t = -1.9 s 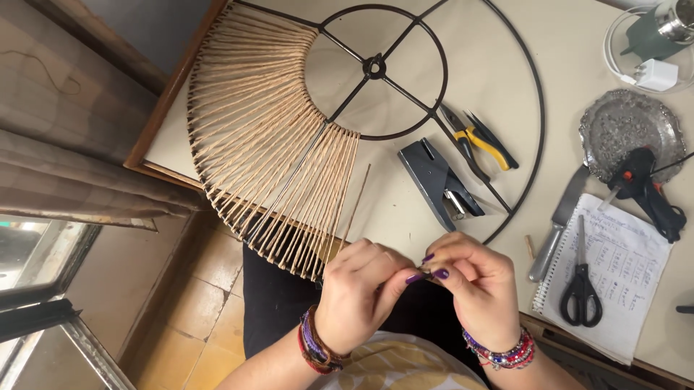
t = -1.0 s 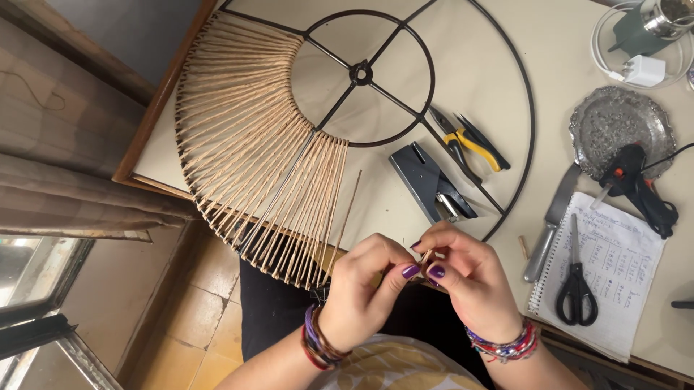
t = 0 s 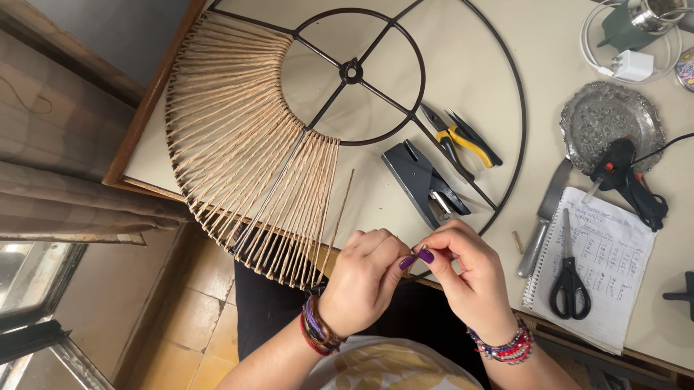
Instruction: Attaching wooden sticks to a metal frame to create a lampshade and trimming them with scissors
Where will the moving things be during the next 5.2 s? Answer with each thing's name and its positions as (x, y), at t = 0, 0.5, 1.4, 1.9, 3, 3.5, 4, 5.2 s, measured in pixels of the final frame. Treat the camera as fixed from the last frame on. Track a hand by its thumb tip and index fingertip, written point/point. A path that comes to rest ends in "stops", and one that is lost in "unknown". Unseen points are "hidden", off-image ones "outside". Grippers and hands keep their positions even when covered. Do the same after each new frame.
piece of tan paper twine: (415, 253) (415, 256) (417, 283) (427, 277) (425, 276) (427, 267) (422, 275) (422, 278)
left hand: (408, 256)/(404, 264) (407, 258)/(404, 266) (421, 281)/(414, 285) (428, 272)/(422, 265) (420, 282)/(413, 274) (416, 272)/(415, 268) (427, 277)/(411, 281) (433, 284)/(418, 303)
right hand: (427, 249)/(422, 254) (407, 267)/(415, 259) (425, 283)/(426, 288) (438, 268)/(437, 272) (440, 266)/(441, 274) (443, 266)/(440, 263) (434, 267)/(433, 274) (423, 260)/(429, 266)

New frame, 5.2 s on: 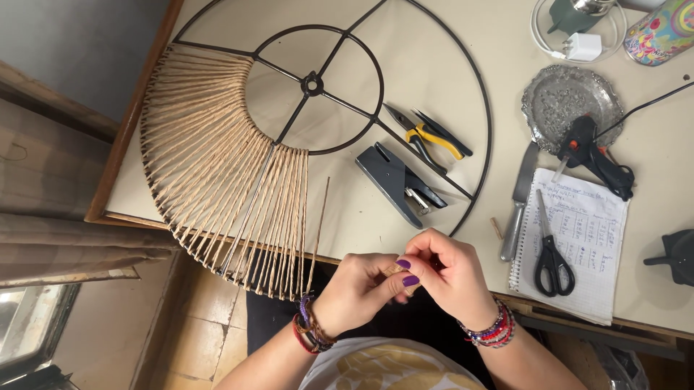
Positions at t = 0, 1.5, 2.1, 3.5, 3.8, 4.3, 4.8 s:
piece of tan paper twine: (406, 273) (394, 266) (393, 267) (399, 270) (414, 274) (451, 272) (482, 280)
left hand: (415, 278)/(404, 298) (403, 273)/(401, 290) (391, 276)/(392, 290) (403, 281)/(403, 299) (426, 299)/(415, 292) (472, 287)/(464, 287) (492, 272)/(473, 288)
right hand: (405, 256)/(411, 260) (393, 249)/(411, 261) (391, 255)/(402, 258) (397, 249)/(404, 260) (406, 255)/(425, 266) (449, 255)/(463, 268) (470, 252)/(479, 269)

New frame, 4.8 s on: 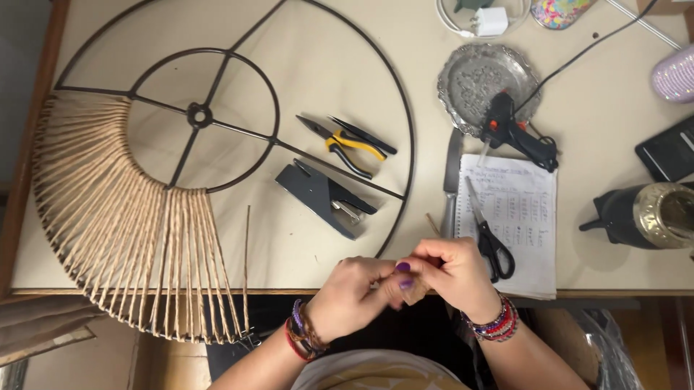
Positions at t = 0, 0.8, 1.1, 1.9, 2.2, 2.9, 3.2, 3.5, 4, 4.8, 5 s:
black-handled scissors: (485, 232) (480, 231) (477, 237) (336, 297) (330, 300) (347, 284) (348, 285) (327, 288) outside outside (150, 379)
piece of tan paper twine: (412, 289) (379, 259) (367, 254) (281, 262) (290, 261) (299, 263) (298, 266) (271, 286) outside outside outside
left hand: (414, 283)/(403, 300) (364, 250)/(363, 237) (355, 261)/(364, 264) (279, 279)/(272, 253) (294, 281)/(279, 255) (309, 279)/(293, 254) (307, 281)/(289, 256) (282, 301)/(258, 277) outside outside outside
right hand: (400, 260)/(413, 274) (486, 266)/(493, 232) (494, 268)/(491, 238) (330, 344)/(320, 301) (315, 348)/(313, 302) (339, 326)/(337, 298) (339, 323)/(336, 303) (326, 330)/(324, 309) outside outside outside

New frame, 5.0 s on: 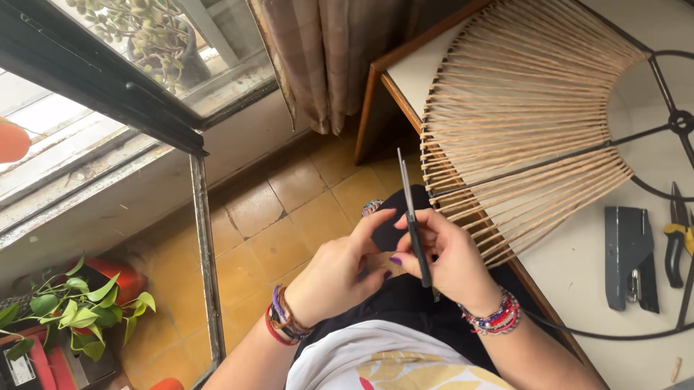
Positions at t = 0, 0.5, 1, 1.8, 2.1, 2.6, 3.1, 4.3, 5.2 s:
black-handled scissors: (413, 222) (467, 224) (429, 244) (403, 256) (399, 257) (385, 244) (379, 234) (442, 284) (415, 264)
piece of tan paper twine: (382, 263) (423, 235) (389, 220) (381, 220) (374, 221) (366, 226) (350, 217) (412, 258) (375, 240)
left hand: (381, 272)/(389, 212) (412, 258)/(418, 241) (384, 241)/(382, 216) (377, 240)/(375, 215) (372, 240)/(367, 216) (365, 245)/(361, 221) (346, 233)/(347, 210) (391, 276)/(422, 247) (354, 267)/(382, 232)
right hand: (395, 260)/(401, 225) (423, 253)/(439, 232) (410, 275)/(406, 254) (388, 292)/(392, 272) (382, 292)/(388, 277) (372, 276)/(372, 260) (370, 264)/(370, 256) (454, 332)/(441, 298) (428, 298)/(421, 270)

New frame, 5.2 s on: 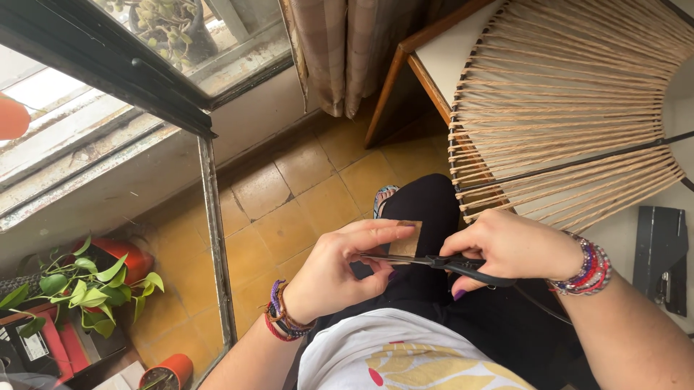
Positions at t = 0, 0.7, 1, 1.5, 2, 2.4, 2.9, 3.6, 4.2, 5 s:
black-handled scissors: (439, 262) (513, 280) (575, 322) outside outside outside outside outside outside outside
piece of tan paper twine: (406, 241) (470, 260) (565, 298) outside outside outside outside outside outside outside
left hand: (381, 267)/(414, 234) (447, 272)/(475, 253) (539, 300)/(577, 293) (663, 371)/outside outside outside (679, 385)/outside (672, 379)/outside (663, 369)/outside (672, 349)/outside
right hand: (454, 298)/(445, 268) (528, 331)/(515, 299) (586, 377)/(573, 338) outside outside outside outside outside outside outside

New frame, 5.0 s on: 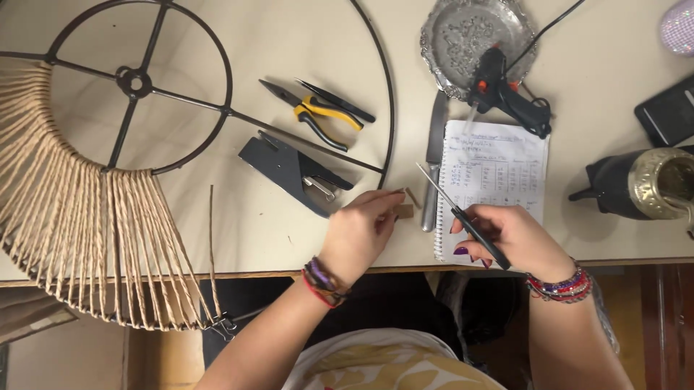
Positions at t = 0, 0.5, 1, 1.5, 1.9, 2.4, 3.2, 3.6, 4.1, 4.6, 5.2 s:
black-handled scissors: (462, 217) (427, 254) (400, 257) (397, 255) (393, 253) (350, 251) (358, 208) (416, 206) (423, 202) (473, 201) (494, 210)
piece of tan paper twine: (359, 262) (364, 252) (346, 269) (345, 267) (341, 265) (291, 268) (341, 236) (397, 231) (406, 218) hidden hidden
left hand: (388, 214)/(402, 198) (356, 257)/(316, 183) (339, 272)/(293, 190) (337, 270)/(296, 190) (332, 269)/(293, 191) (284, 273)/(238, 205) (289, 235)/(280, 197) (283, 276)/(301, 258) (349, 265)/(371, 240) (399, 263)/(416, 234) (435, 284)/(476, 261)
right hand: (458, 251)/(454, 235) (443, 297)/(424, 269) (415, 304)/(408, 269) (411, 301)/(405, 266) (405, 294)/(404, 263) (365, 287)/(363, 260) (351, 241)/(348, 207) (407, 238)/(407, 212) (414, 226)/(422, 200) (478, 236)/(490, 200) (480, 283)/(501, 251)

